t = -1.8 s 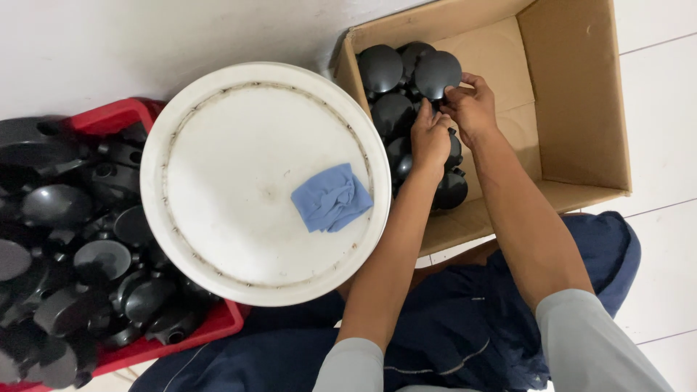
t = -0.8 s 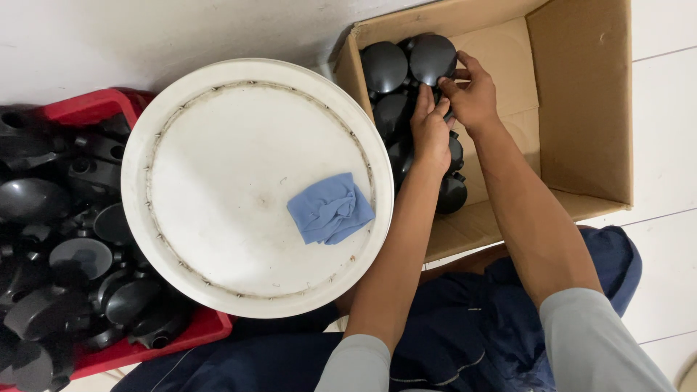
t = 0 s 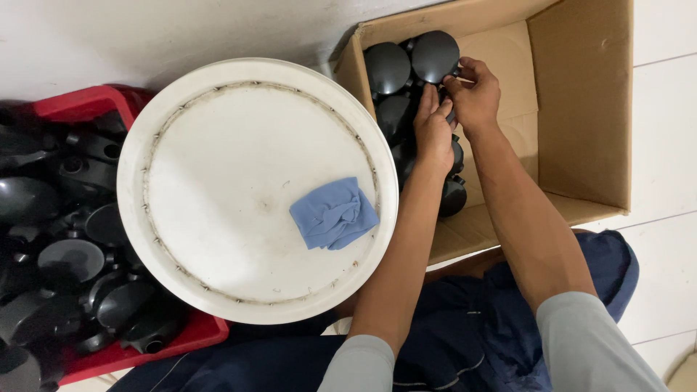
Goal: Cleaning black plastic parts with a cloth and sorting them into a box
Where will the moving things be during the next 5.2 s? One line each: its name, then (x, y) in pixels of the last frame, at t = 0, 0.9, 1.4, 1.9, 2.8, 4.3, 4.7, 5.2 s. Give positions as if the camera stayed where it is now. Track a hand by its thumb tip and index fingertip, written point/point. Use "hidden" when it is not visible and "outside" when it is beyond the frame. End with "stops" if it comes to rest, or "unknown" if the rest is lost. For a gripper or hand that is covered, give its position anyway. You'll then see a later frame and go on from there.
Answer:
round black plastic junction box: hidden hidden hidden hidden hidden (213, 302) (263, 266) (279, 265)
blue cloth: (333, 215) (333, 215) (333, 215) (333, 215) (333, 215) (333, 215) (333, 215) (371, 184)
left hand: (448, 103)/(429, 83) (487, 107)/(447, 53) (220, 208)/(122, 117) (37, 317)/outside (131, 272)/(137, 270) (240, 353)/(150, 304) (281, 300)/(219, 260) (302, 299)/(228, 241)
right hand: (448, 78)/(457, 60) (494, 81)/(513, 43) (214, 183)/(178, 128) (57, 306)/(11, 288) (160, 266)/(166, 244) (267, 313)/(269, 303) (334, 285)/(320, 284) (387, 225)/(381, 211)

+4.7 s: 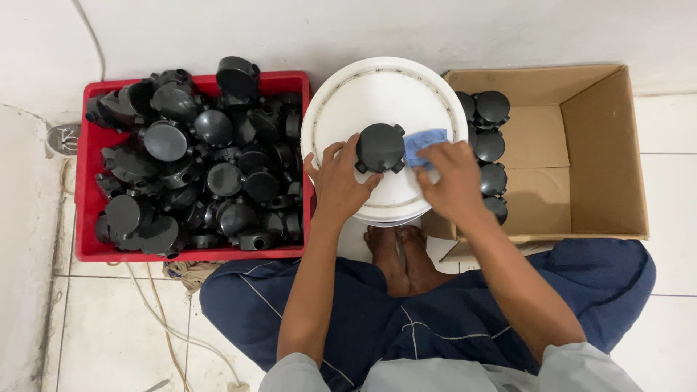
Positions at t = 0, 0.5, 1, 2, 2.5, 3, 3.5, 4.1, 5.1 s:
blue cloth: (425, 146) (451, 122) (401, 159) (383, 148) (387, 128) (392, 128) (406, 143) (391, 157) (395, 125)
left hand: (381, 177)/(357, 136) (396, 174)/(369, 122) (386, 175)/(360, 119) (386, 174)/(354, 118) (387, 175)/(353, 117) (391, 176)/(355, 117) (391, 174)/(355, 115) (374, 170)/(354, 116) (391, 173)/(356, 115)
right hand: (419, 170)/(415, 156) (459, 137)/(459, 125) (405, 175)/(390, 165) (388, 165)/(371, 158) (388, 144)/(371, 136) (405, 136)/(388, 128) (416, 158)/(399, 148) (392, 174)/(376, 166) (407, 144)/(394, 123)

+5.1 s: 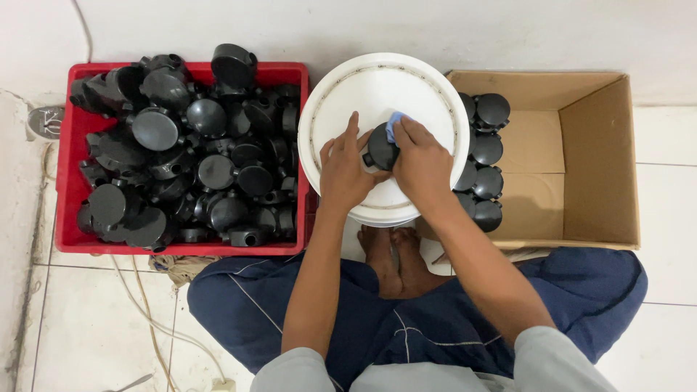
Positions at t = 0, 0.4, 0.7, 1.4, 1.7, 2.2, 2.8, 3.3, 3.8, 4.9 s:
blue cloth: (395, 125) (395, 147) (412, 138) (439, 154) (431, 135) (430, 143) (423, 157) (421, 149) (425, 173) (408, 135)
left hand: (390, 175)/(356, 114) (390, 174)/(358, 115) (394, 175)/(359, 116) (393, 175)/(369, 124) (399, 172)/(375, 123) (399, 170)/(374, 125) (400, 169)/(367, 131) (401, 169)/(365, 136) (396, 176)/(376, 130) (394, 177)/(385, 158)
right hand: (407, 145)/(395, 124) (400, 165)/(380, 151) (419, 161)/(413, 137) (447, 156)/(441, 142) (419, 133)/(424, 127) (423, 145)/(431, 145) (420, 154)/(426, 156) (415, 149)/(421, 151) (418, 174)/(419, 170) (417, 141)/(405, 128)

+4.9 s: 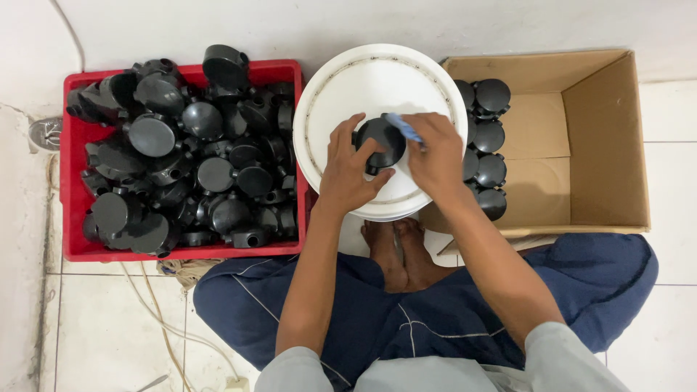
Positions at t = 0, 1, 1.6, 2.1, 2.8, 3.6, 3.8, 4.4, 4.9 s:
blue cloth: (403, 127) (426, 159) (405, 103) (426, 140) (406, 125) (386, 134) (394, 121) (391, 136) (386, 150)
left hand: (391, 171)/(381, 152) (384, 169)/(373, 127) (394, 167)/(381, 127) (395, 165)/(374, 118) (385, 160)/(370, 129) (381, 162)/(368, 132) (386, 159)/(372, 142) (397, 174)/(367, 117) (382, 170)/(366, 128)
right hand: (413, 133)/(400, 120) (434, 158)/(424, 144) (398, 109)/(401, 106) (432, 142)/(423, 130) (426, 132)/(404, 116) (390, 152)/(372, 148) (414, 126)/(390, 114) (409, 156)/(388, 134) (392, 171)/(364, 159)

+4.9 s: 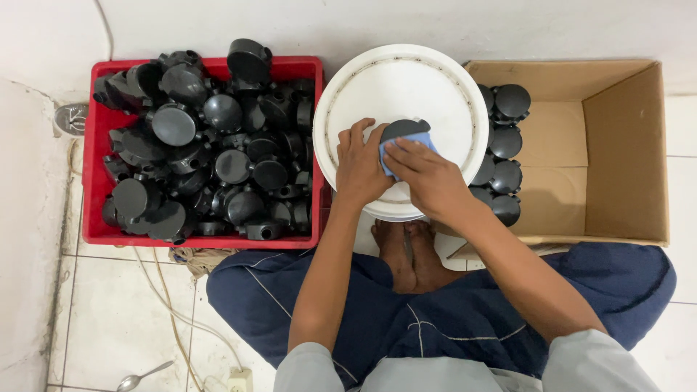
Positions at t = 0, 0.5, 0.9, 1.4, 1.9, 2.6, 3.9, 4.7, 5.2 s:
blue cloth: (405, 150) (407, 132) (412, 141) (413, 143) (414, 140) (405, 125) (396, 143) (424, 152) (421, 125)
left hand: (399, 171)/(386, 128) (411, 177)/(386, 125) (394, 152)/(398, 140) (403, 147)/(400, 147) (408, 176)/(382, 112) (405, 175)/(372, 110) (402, 174)/(371, 113) (405, 174)/(386, 119) (406, 158)/(392, 128)
right hand: (410, 172)/(383, 158) (414, 154)/(395, 137) (424, 155)/(417, 147) (416, 154)/(418, 146) (421, 154)/(406, 141) (413, 138)/(396, 130) (403, 160)/(381, 153) (440, 166)/(415, 156) (429, 139)/(407, 130)

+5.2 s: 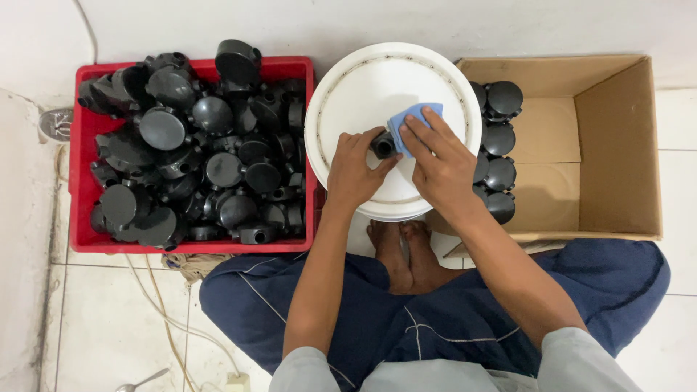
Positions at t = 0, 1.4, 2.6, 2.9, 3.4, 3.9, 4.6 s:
round black plastic junction box: (390, 140) (396, 133) (402, 125) (405, 121) (403, 126) (403, 124) (396, 116)
blue cloth: (413, 125) (392, 131) (419, 115) (400, 129) (422, 129) (417, 167) (421, 167)
left hand: (398, 159)/(384, 129) (391, 167)/(373, 122) (382, 146)/(377, 130) (378, 149)/(377, 133) (382, 147)/(377, 134) (382, 147)/(376, 135) (392, 147)/(370, 108)
right hand: (421, 140)/(399, 131) (395, 152)/(375, 144) (427, 134)/(413, 114) (400, 152)/(381, 142) (432, 156)/(426, 127) (430, 176)/(423, 160) (412, 143)/(415, 107)

